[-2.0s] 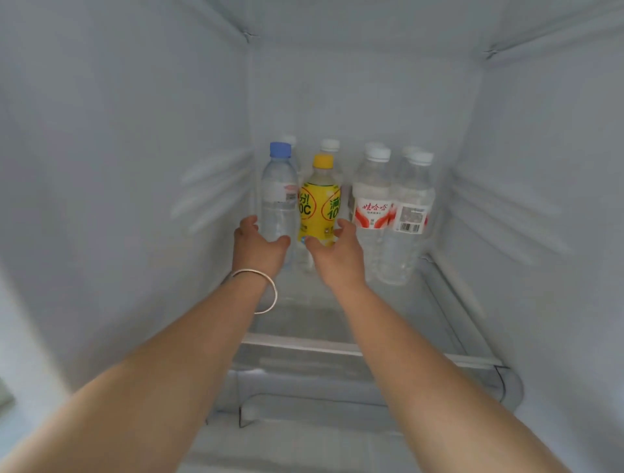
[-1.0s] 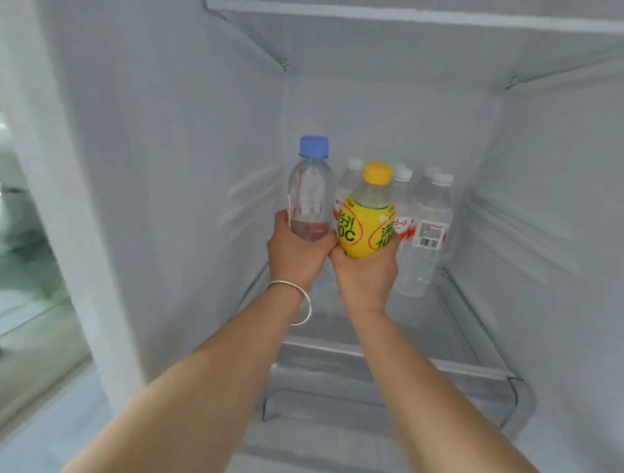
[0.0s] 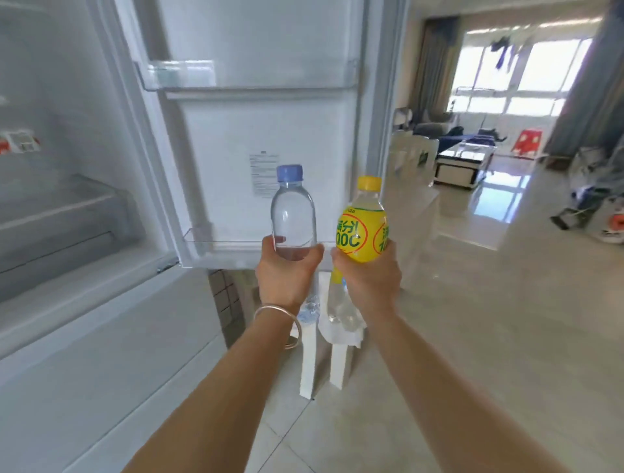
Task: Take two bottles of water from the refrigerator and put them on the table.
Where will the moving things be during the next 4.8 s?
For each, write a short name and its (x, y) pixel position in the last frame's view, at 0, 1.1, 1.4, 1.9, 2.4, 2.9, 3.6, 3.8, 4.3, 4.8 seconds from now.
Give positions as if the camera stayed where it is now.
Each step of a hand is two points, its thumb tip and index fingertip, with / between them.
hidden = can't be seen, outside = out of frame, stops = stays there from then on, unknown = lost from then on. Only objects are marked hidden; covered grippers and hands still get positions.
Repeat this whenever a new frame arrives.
clear bottle with blue cap: (295, 244) (429, 203) (394, 193) (346, 187) (315, 189) (312, 195) (321, 190) (321, 190) hidden hidden
yellow-label bottle with yellow cap: (359, 249) (462, 202) (416, 191) (359, 184) (327, 186) (323, 193) (332, 184) (332, 184) hidden hidden
left hand: (320, 244)/(293, 240) (438, 202)/(424, 202) (400, 194)/(388, 194) (352, 189)/(343, 192) (322, 192)/(310, 193) (319, 198)/(307, 199) (338, 194)/(324, 196) (366, 197)/(357, 199) (513, 254)/(527, 265) (550, 354)/(575, 393)
right hand: (335, 246)/(366, 241) (453, 199)/(465, 199) (409, 191)/(416, 188) (355, 188)/(357, 182) (325, 191)/(327, 185) (322, 198)/(322, 191) (344, 188)/(336, 183) (370, 194)/(355, 190) (497, 250)/(475, 255) (531, 347)/(491, 343)

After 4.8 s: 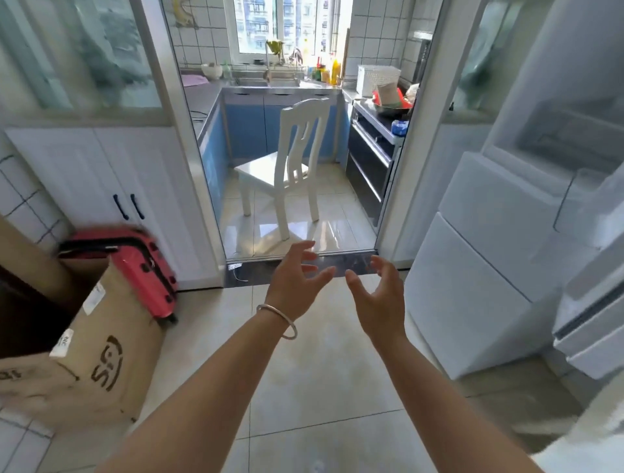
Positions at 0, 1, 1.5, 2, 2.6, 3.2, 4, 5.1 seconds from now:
red-and-white label water bottle: hidden outside outside outside outside (588, 68) (478, 161) outside
red-and-white label water bottle: hidden outside outside outside outside (608, 71) (466, 194) hidden
left hand: (335, 267)/(315, 243) (506, 106)/(507, 99) outside outside outside (595, 63)/(599, 66) (459, 156)/(493, 167) outside
right hand: (347, 268)/(371, 252) (521, 105)/(545, 107) outside outside outside (600, 64)/(615, 68) (481, 175)/(487, 195) unknown

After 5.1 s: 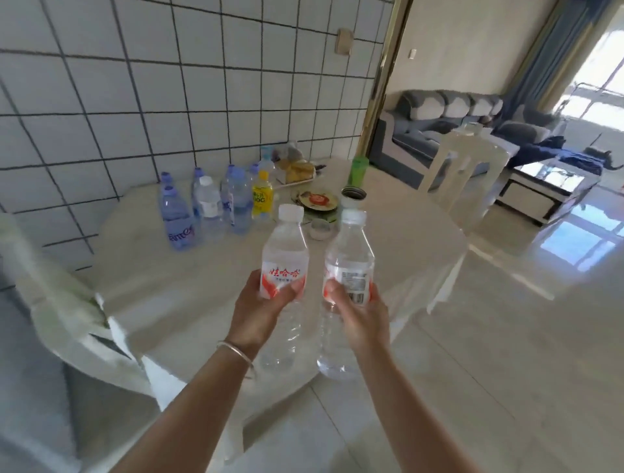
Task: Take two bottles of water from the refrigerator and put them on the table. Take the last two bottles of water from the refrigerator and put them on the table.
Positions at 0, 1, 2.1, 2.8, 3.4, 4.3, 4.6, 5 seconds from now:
red-and-white label water bottle: (283, 285) (182, 223) (183, 227) (183, 227) hidden hidden hidden hidden
red-and-white label water bottle: (346, 290) (219, 210) (215, 216) (215, 216) hidden hidden hidden hidden
left hand: (301, 281)/(286, 273) (199, 229)/(179, 222) (196, 247)/(162, 236) (242, 449)/outside unknown
right hand: (328, 282)/(338, 283) (206, 223)/(220, 214) (215, 238)/(233, 223) (240, 439)/(182, 395) unknown

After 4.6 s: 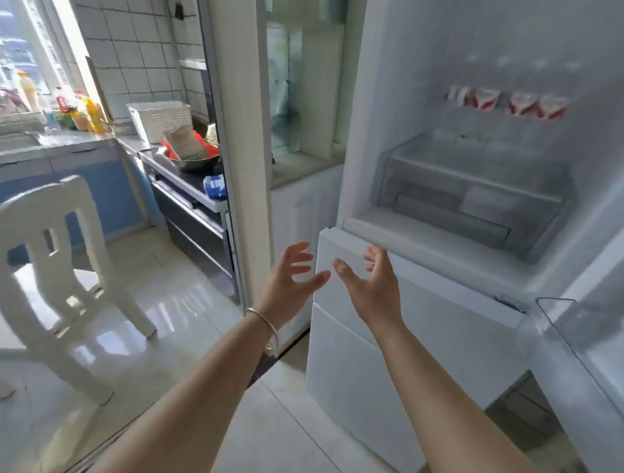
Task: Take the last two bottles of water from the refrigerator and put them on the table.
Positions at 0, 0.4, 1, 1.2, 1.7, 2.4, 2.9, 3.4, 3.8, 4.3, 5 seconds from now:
red-and-white label water bottle: (458, 98) (458, 98) (458, 98) (458, 98) (460, 98) (461, 86) (451, 104) (515, 240) hidden hidden hidden
red-and-white label water bottle: (486, 100) (486, 100) (486, 100) (486, 100) (490, 103) (503, 85) (519, 115) outside hidden hidden hidden
left hand: (329, 271)/(311, 242) (419, 170)/(411, 151) (458, 107)/(445, 102) (461, 107)/(442, 102) (476, 106)/(456, 99) (478, 94)/(457, 87) (466, 114)/(448, 105) (520, 274)/(512, 225) unknown
right hand: (337, 255)/(365, 239) (419, 161)/(448, 159) (471, 107)/(498, 107) (471, 109)/(497, 102) (466, 110)/(503, 107) (473, 91)/(513, 82) (478, 126)/(523, 121) (527, 311)/outside unknown

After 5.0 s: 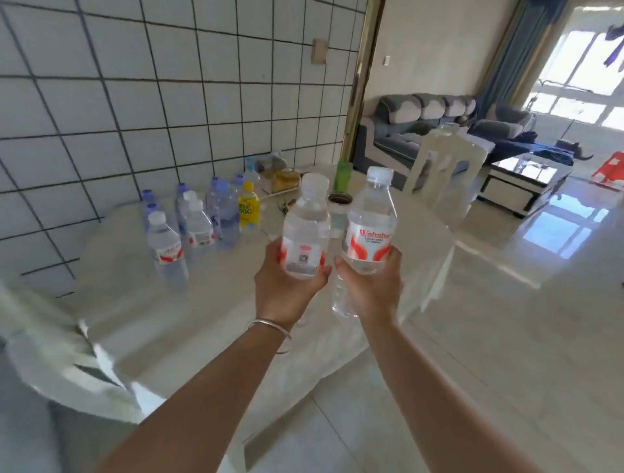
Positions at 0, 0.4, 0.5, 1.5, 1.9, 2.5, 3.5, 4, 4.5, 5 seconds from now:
red-and-white label water bottle: (304, 252) (268, 226) (256, 222) (228, 228) (229, 229) (230, 224) stops
red-and-white label water bottle: (368, 244) (309, 212) (294, 211) (259, 223) (258, 222) stops
left hand: (330, 265)/(297, 240) (287, 232)/(260, 220) (274, 228)/(248, 217) (247, 230)/(220, 226) (247, 232)/(220, 226) (225, 249)/(198, 239) unknown
right hand: (337, 257)/(373, 243) (292, 231)/(308, 213) (280, 230)/(294, 213) (246, 237)/(261, 224) (246, 238)/(261, 223) (249, 231)/(228, 212) unknown

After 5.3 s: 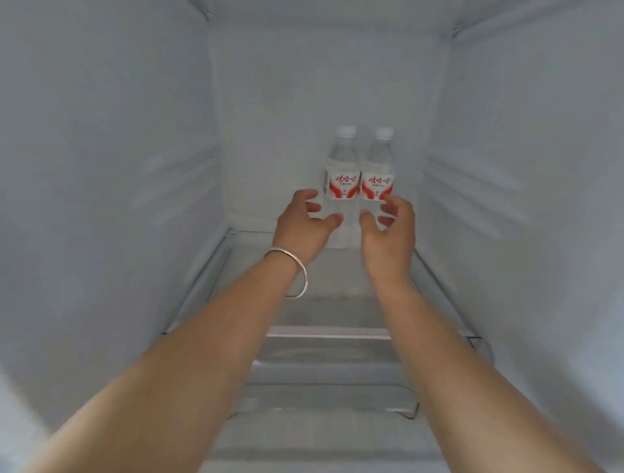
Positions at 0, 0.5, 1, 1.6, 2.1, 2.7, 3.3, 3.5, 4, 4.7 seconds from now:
red-and-white label water bottle: (342, 186) (341, 185) (341, 190) (325, 168) hidden hidden hidden hidden hidden outside
red-and-white label water bottle: (376, 187) (376, 188) (376, 191) (385, 170) hidden hidden hidden hidden hidden outside
left hand: (340, 211)/(317, 190) (357, 191)/(317, 167) (365, 195)/(342, 190) (356, 173)/(324, 174) unknown
right hand: (365, 211)/(384, 195) (355, 188)/(394, 167) (356, 194)/(376, 194) (355, 177)/(384, 176) unknown

